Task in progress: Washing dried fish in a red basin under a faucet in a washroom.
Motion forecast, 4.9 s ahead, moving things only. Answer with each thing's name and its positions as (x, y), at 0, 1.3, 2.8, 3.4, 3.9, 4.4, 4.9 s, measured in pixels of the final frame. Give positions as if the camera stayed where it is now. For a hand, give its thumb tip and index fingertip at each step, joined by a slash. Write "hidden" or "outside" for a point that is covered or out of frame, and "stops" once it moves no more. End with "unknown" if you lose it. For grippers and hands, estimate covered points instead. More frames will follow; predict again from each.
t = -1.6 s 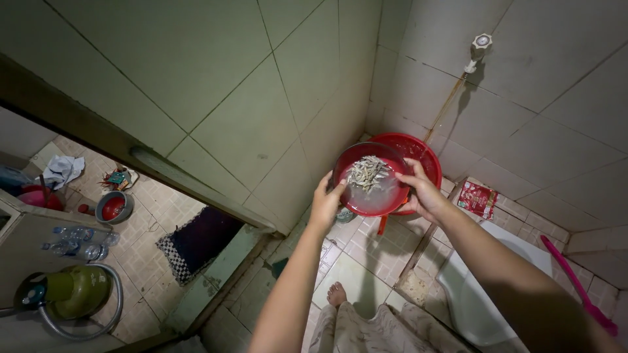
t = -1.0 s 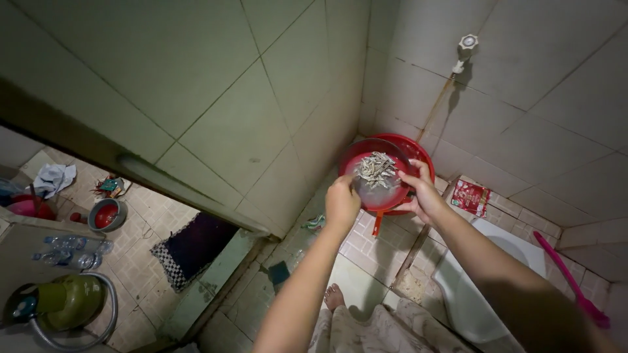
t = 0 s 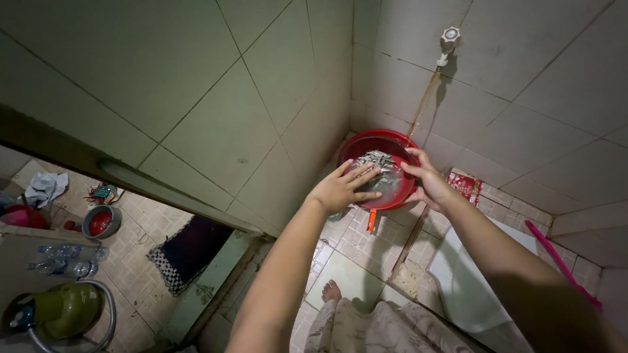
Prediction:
left hand: (351, 199)/(382, 195) (356, 203)/(383, 197) (353, 202)/(374, 182) (355, 200)/(373, 180) (355, 201)/(376, 188) (360, 207)/(375, 184) (353, 196)/(370, 175)

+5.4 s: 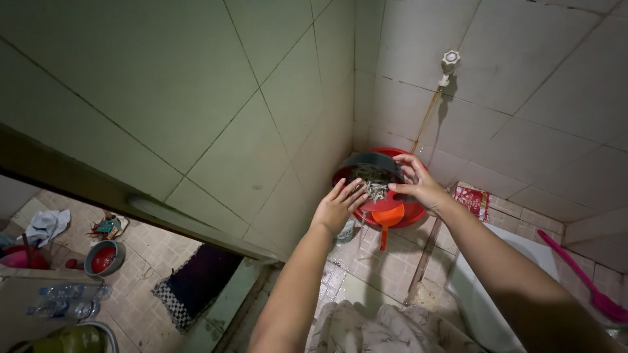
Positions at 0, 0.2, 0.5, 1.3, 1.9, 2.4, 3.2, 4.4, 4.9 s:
red and black bowl: (369, 182) (368, 181) (367, 183) (375, 185) (379, 191) (379, 184) (383, 182) (387, 170) (386, 171)
pile of small dried fish: (372, 186) (371, 185) (370, 186) (376, 192) (373, 203) (369, 195) (374, 189) (376, 171) (375, 169)
left hand: (349, 214)/(367, 192) (341, 227)/(369, 198) (348, 216)/(368, 198) (351, 223)/(371, 202) (353, 198)/(340, 175) (363, 197)/(341, 185) (367, 197)/(364, 187) (374, 190)/(366, 178) (369, 193)/(361, 177)
right hand: (390, 187)/(395, 160) (389, 187)/(394, 159) (389, 189)/(394, 161) (400, 177)/(402, 168) (410, 184)/(401, 186) (407, 184)/(398, 186) (404, 187)/(398, 190) (399, 185)/(405, 182) (403, 173)/(405, 159)

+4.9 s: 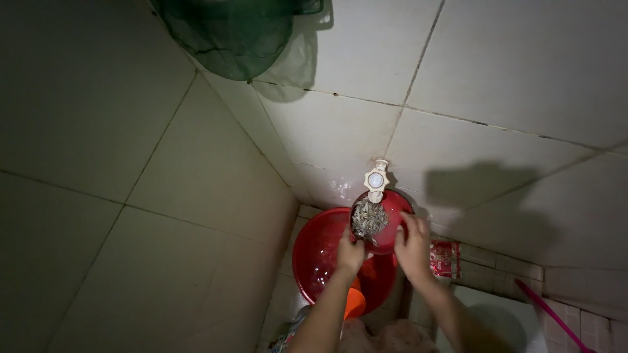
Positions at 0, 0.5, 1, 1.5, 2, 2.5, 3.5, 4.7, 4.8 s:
red and black bowl: (382, 222) (383, 222) (386, 220) (383, 217) (381, 218) (380, 214) (377, 213) stops
left hand: (362, 243)/(355, 221) (360, 242)/(358, 223) (364, 237)/(362, 219) (361, 235)/(358, 216) (361, 235)/(359, 217) (361, 231)/(359, 215) stops
right hand: (400, 229)/(403, 213) (372, 224)/(379, 200) (368, 235)/(364, 218) (382, 229)/(376, 217) (381, 208)/(377, 203) (370, 239)/(365, 238) (390, 223)/(381, 210) (397, 220)/(400, 198) (396, 220)/(412, 193)

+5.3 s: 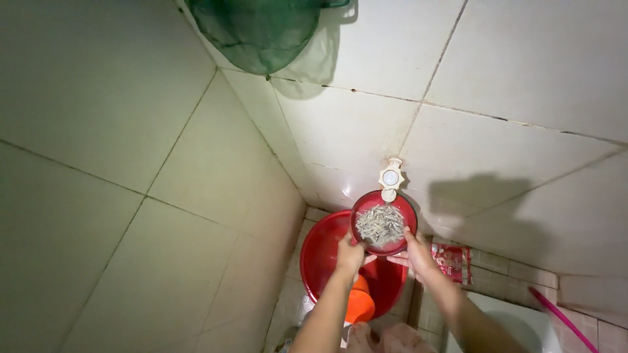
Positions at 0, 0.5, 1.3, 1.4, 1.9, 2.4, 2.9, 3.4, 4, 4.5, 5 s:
red and black bowl: (384, 223) (383, 222) (380, 222) (380, 222) (383, 224) (388, 244) (382, 278) (405, 306) (428, 320) (446, 303) (451, 286)
pile of small dried fish: (380, 225) (380, 224) (377, 223) (377, 223) (380, 226) (384, 245) (380, 278) (400, 306) (422, 316) (440, 297) (441, 281)
left hand: (367, 242)/(361, 225) (368, 241)/(362, 225) (364, 244)/(361, 229) (365, 243)/(361, 228) (367, 245)/(361, 227) (370, 266)/(364, 245) (357, 300)/(352, 275) (372, 306)/(369, 288) (392, 315)/(394, 288) (419, 314)/(414, 283) (426, 301)/(422, 281)
right hand: (407, 227)/(401, 226) (408, 226)/(404, 224) (405, 222)/(399, 221) (406, 222)/(399, 222) (409, 223)/(403, 222) (413, 246)/(407, 241) (411, 285)/(408, 277) (434, 322)/(428, 314) (464, 332)/(482, 318) (466, 313)/(460, 299) (450, 303)/(459, 290)

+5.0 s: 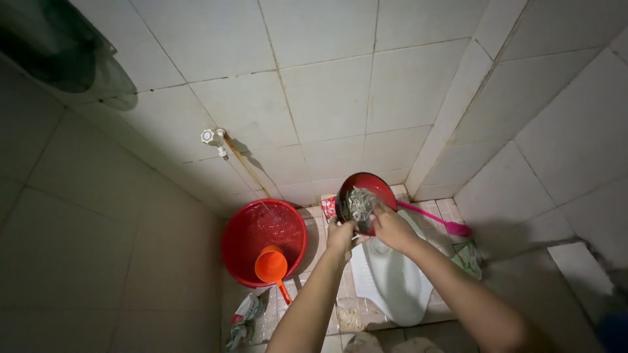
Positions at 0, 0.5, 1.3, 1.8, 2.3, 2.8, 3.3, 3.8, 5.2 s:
red and black bowl: (367, 203) (364, 193) (361, 191) (364, 193) (360, 193) (360, 192) (362, 193) (360, 191) (367, 187)
pile of small dried fish: (359, 204) (356, 193) (354, 190) (358, 192) (351, 193) (352, 192) (357, 193) (360, 191) hidden
left hand: (356, 225)/(348, 213) (358, 215)/(345, 202) (360, 210)/(338, 200) (366, 214)/(341, 201) (361, 214)/(341, 207) (362, 215)/(340, 206) (368, 216)/(342, 204) (370, 211)/(340, 200) (382, 210)/(346, 190)
right hand: (373, 216)/(375, 204) (362, 199)/(370, 190) (357, 198)/(364, 184) (359, 203)/(366, 185) (359, 197)/(363, 183) (358, 201)/(359, 187) (359, 205)/(366, 182) (353, 202)/(360, 182) (366, 208)/(360, 194)

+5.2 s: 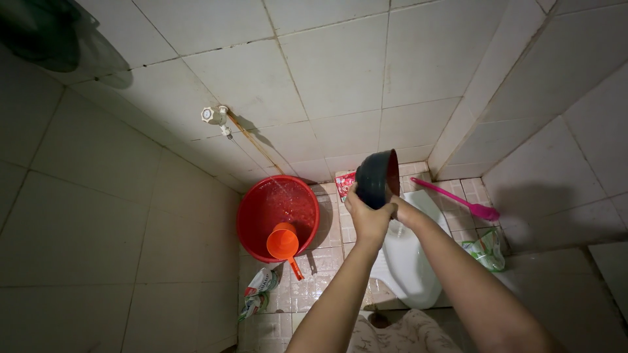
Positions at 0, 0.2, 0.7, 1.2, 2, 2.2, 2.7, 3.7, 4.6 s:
red and black bowl: (378, 179) (380, 180) (380, 179) (383, 175) (328, 193) (313, 201) (300, 211) (299, 170) (287, 159)
pile of small dried fish: hidden hidden hidden hidden (329, 201) (318, 208) (303, 217) (304, 178) (290, 165)
left hand: (393, 206)/(356, 183) (396, 206)/(358, 181) (394, 206)/(357, 180) (396, 202)/(360, 176) (308, 217)/(307, 211) (293, 225)/(293, 219) (270, 234)/(274, 227) (295, 197)/(292, 197) (288, 184)/(278, 184)
right hand: (376, 200)/(371, 185) (378, 197)/(372, 189) (376, 196)/(367, 192) (380, 193)/(372, 187) (335, 185)/(329, 175) (323, 187)/(319, 182) (314, 187)/(323, 162) (318, 169)/(316, 161) (305, 160)/(304, 153)

